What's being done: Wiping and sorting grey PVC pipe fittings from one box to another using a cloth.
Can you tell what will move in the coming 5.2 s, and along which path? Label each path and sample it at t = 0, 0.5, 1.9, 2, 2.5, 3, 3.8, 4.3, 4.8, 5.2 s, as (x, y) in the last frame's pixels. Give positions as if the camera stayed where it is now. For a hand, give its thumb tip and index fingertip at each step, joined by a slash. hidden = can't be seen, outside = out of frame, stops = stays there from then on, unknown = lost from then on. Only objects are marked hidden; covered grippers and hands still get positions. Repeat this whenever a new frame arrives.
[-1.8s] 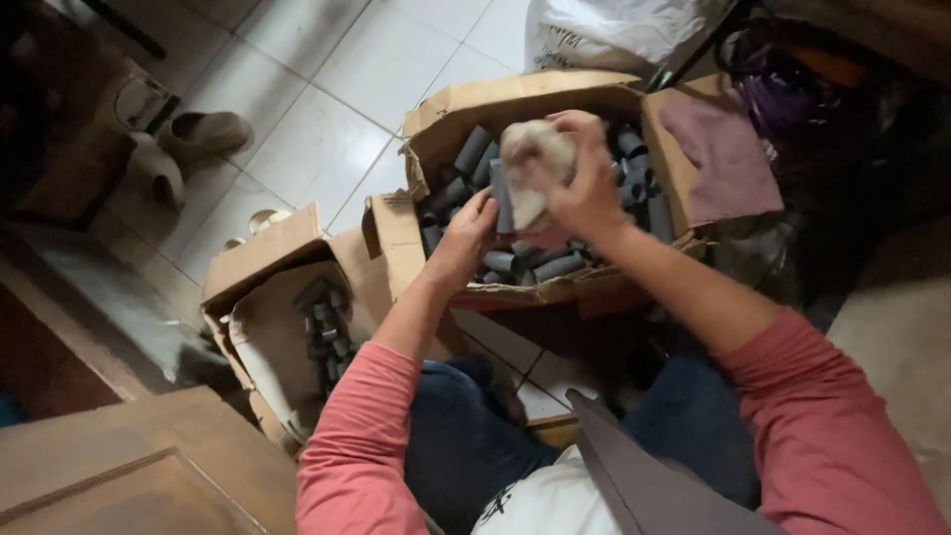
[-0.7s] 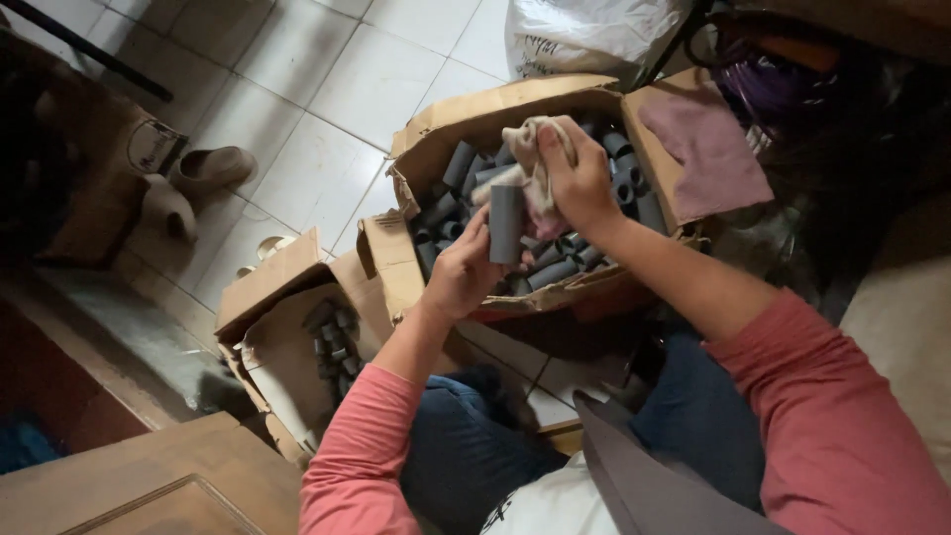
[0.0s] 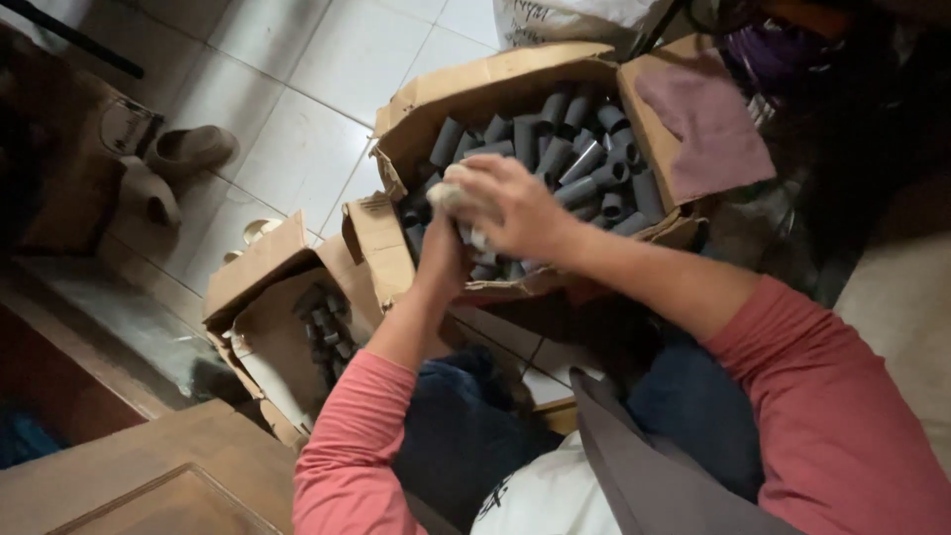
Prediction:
beige and pink cloth: (461, 205) (534, 219) (495, 168) (494, 164) (496, 210) (536, 137) (502, 192) (505, 172) (478, 194) (477, 221)
grey PVC pipe fitting: (444, 212) (419, 213) (424, 209) (420, 205) (417, 214) stops
grey PVC pipe fitting: hidden hidden hidden hidden (470, 224) (501, 216) (508, 234) (467, 205) (492, 255) (480, 258)
left hand: (449, 187)/(471, 201) (435, 224)/(401, 200) (437, 213)/(425, 201) (431, 213)/(420, 200) (461, 208)/(476, 186) (477, 228)/(496, 201) (496, 222)/(517, 213) (445, 194)/(473, 191) (463, 187)/(450, 173) (471, 203)/(509, 212)
right hand: (455, 214)/(450, 180) (522, 210)/(526, 193) (478, 152)/(482, 142) (480, 146)/(485, 135) (479, 194)/(471, 173) (544, 102)/(554, 80) (480, 190)/(488, 169) (510, 166)/(510, 142) (462, 197)/(484, 182) (466, 242)/(466, 189)

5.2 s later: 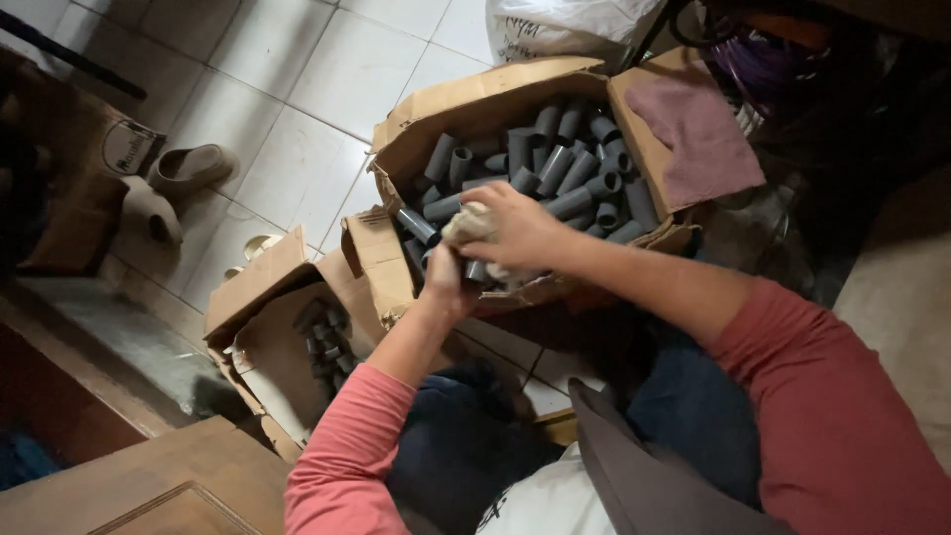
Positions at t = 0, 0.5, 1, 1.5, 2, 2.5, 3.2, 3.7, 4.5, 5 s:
beige and pink cloth: (474, 230) (514, 201) (446, 166) (453, 218) (467, 218) (465, 232) (452, 259) (454, 280) (460, 265) (735, 296)
grey PVC pipe fitting: (477, 267) (474, 232) hidden hidden hidden hidden hidden hidden hidden hidden
grey PVC pipe fitting: hidden hidden hidden (428, 247) (469, 240) (475, 251) (461, 269) hidden hidden (390, 344)
left hand: (468, 213)/(505, 221) (479, 223)/(465, 227) (433, 215)/(401, 205) (394, 192)/(420, 170) (442, 193)/(463, 175) (452, 206)/(474, 190) (442, 216)/(464, 206) (442, 210)/(468, 211) (441, 212)/(467, 208) (369, 334)/(368, 309)
right hand: (463, 252)/(462, 199) (505, 210)/(510, 180) (433, 160)/(433, 144) (451, 224)/(427, 202) (457, 195)/(439, 180) (457, 243)/(437, 228) (440, 266)/(419, 249) (436, 282)/(412, 269) (442, 273)/(422, 261) (758, 226)/(730, 155)

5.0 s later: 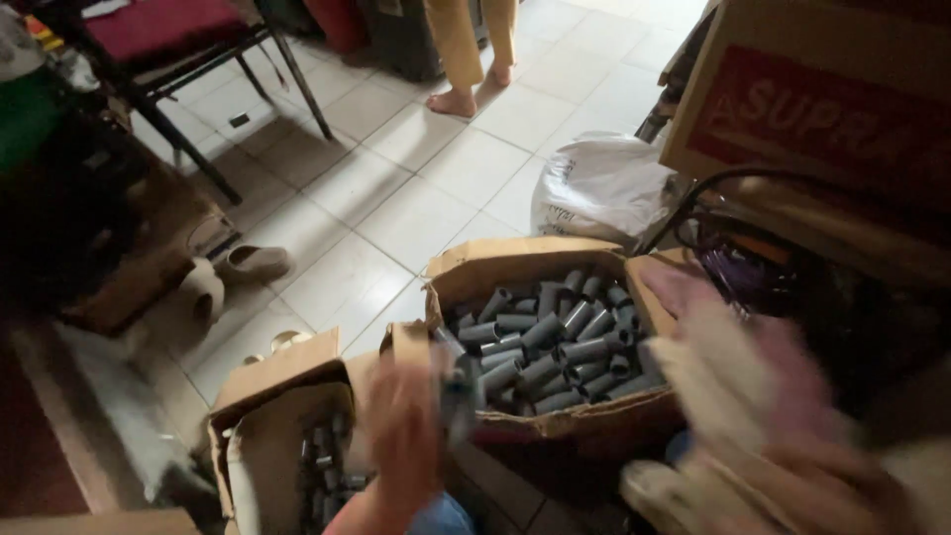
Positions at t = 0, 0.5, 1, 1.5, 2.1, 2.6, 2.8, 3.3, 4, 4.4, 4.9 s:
beige and pink cloth: (728, 394) (932, 475) (494, 419) (494, 370) (493, 380) (513, 350) (523, 331) (528, 319) (549, 317) (475, 304) (463, 298)
grey PVC pipe fitting: (455, 398) hidden hidden hidden hidden hidden (507, 350) (510, 348) (515, 361) hidden hidden
left hand: (442, 384)/(442, 368) outside (526, 369)/(528, 318) (522, 328)/(522, 298) (507, 319)/(520, 309) (491, 320)/(518, 332) (518, 342)/(519, 327) (523, 355)/(505, 327) (527, 424)/(500, 401) (528, 438)/(508, 418) (489, 353)/(479, 328)
right hand: (739, 340)/(717, 296) outside (504, 447)/(483, 396) (475, 351)/(471, 332) (481, 351)/(468, 332) (495, 328)/(501, 299) (508, 311)/(516, 283) (508, 347)/(508, 306) (560, 328)/(554, 307) (453, 305)/(449, 302) (470, 304)/(446, 282)

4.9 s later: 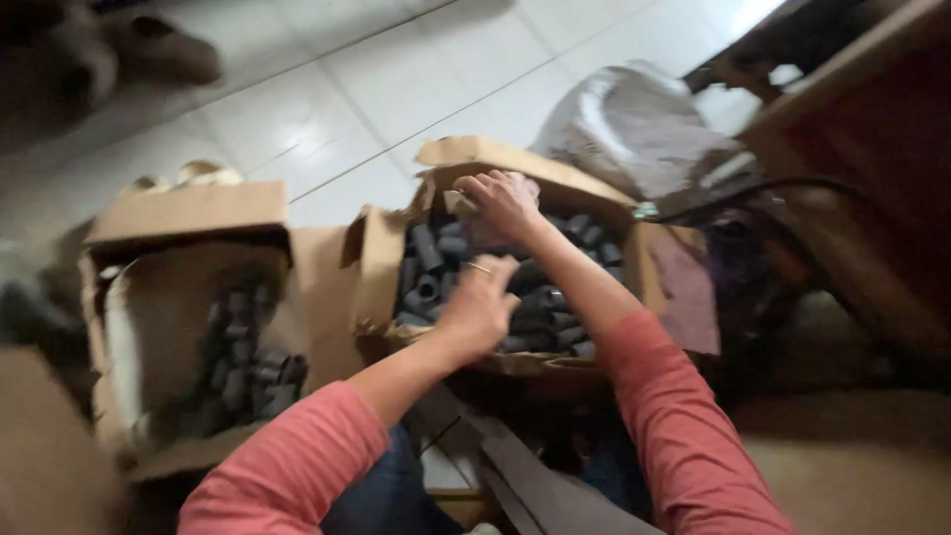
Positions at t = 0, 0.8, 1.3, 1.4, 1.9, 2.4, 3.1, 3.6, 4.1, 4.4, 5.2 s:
beige and pink cloth: (478, 215) (536, 302) (569, 283) (575, 292) (557, 285) (581, 270) (533, 297) (556, 272) (565, 263) (510, 285) (598, 248)
grey PVC pipe fitting: hidden hidden (526, 301) (527, 300) (531, 293) (534, 288) (530, 284) (526, 281) (522, 277) (526, 279) (540, 287)
left hand: (513, 300)/(510, 267) (562, 351)/(550, 310) (565, 330)/(530, 294) (557, 334)/(526, 299) (534, 330)/(522, 308) (512, 306)/(508, 285) (514, 298)/(509, 286) (508, 307)/(501, 283) (537, 302)/(510, 286) (541, 320)/(523, 295) (514, 258)/(542, 272)
right hand: (483, 224)/(466, 189) (527, 292)/(529, 280) (552, 293)/(568, 275) (514, 315)/(520, 301) (538, 305)/(555, 287) (599, 246)/(590, 247) (521, 310)/(529, 275) (555, 270)/(552, 244) (537, 277)/(569, 254) (512, 301)/(512, 289) (607, 249)/(621, 234)

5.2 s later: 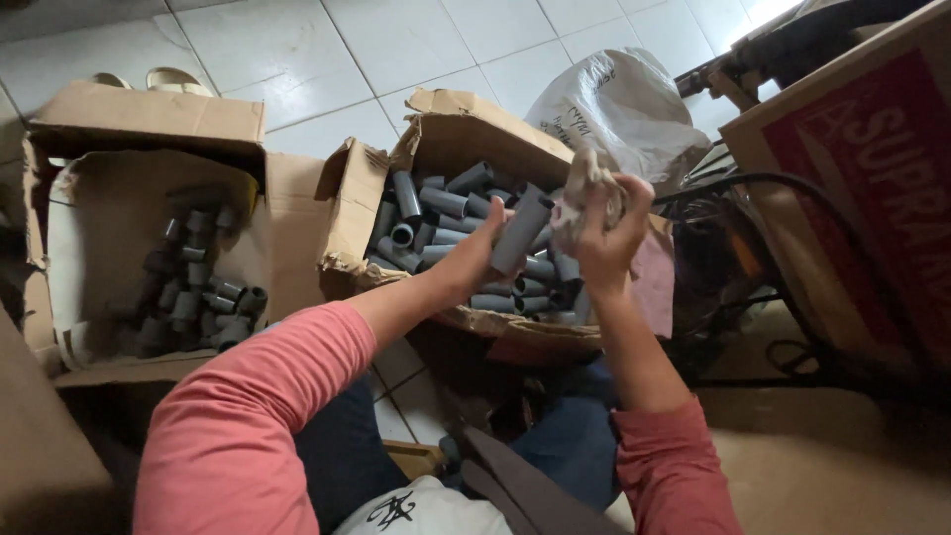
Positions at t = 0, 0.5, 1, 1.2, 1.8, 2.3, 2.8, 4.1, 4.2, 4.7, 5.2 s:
beige and pink cloth: (584, 193) (583, 192) (565, 203) (536, 236) (495, 246) (553, 233) (510, 251) (611, 271) (610, 291) (586, 305) (561, 271)
grey PVC pipe fitting: (520, 230) (522, 235) (511, 230) (498, 221) (516, 212) (446, 175) hidden hidden hidden hidden hidden
left hand: (501, 195)/(524, 219) (524, 284)/(526, 209) (503, 194)/(524, 201) (502, 189)/(520, 182) (499, 201)/(514, 216) (441, 154)/(411, 150) (461, 182)/(425, 157) (498, 206)/(488, 231) (495, 203)/(486, 228) (502, 211)/(494, 229) (541, 273)/(553, 236)
right hand: (593, 194)/(608, 182) (592, 187)/(604, 183) (574, 195)/(582, 189) (534, 239)/(545, 226) (499, 252)/(510, 236) (551, 210)/(565, 203) (515, 220)/(519, 204) (608, 247)/(614, 228) (600, 268)/(597, 255) (574, 295)/(587, 269) (566, 252)/(572, 223)

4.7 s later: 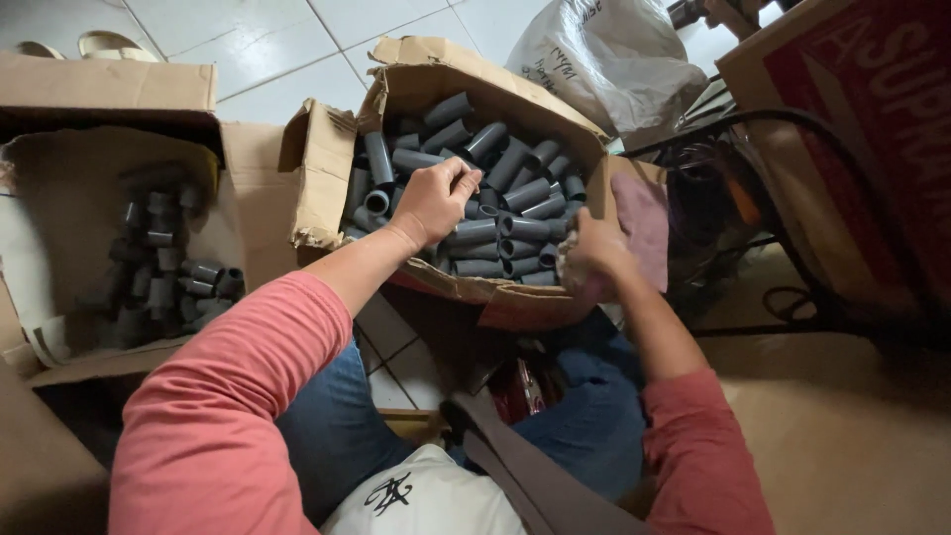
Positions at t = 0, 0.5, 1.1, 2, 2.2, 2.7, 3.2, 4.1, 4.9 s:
beige and pink cloth: (580, 265) (547, 234) (540, 204) (593, 217) (569, 216) (575, 189) (592, 180) (620, 183) (602, 159)
grey PVC pipe fitting: hidden (503, 213) (504, 203) (542, 223) (531, 234) (519, 213) (552, 226) (541, 197) (533, 207)
left hand: (481, 171)/(474, 191) (526, 237)/(538, 195) (519, 223)/(525, 192) (551, 241)/(560, 201) (546, 252)/(553, 211) (527, 220)/(535, 192) (550, 235)/(562, 216) (531, 212)/(546, 189) (519, 206)/(535, 189)
right hand: (566, 255)/(579, 226) (551, 212)/(555, 180) (551, 182)/(554, 176) (596, 197)/(600, 192) (569, 204)/(576, 198) (572, 181)/(585, 168) (595, 168)/(605, 159) (628, 156)/(627, 162) (607, 149)/(607, 145)

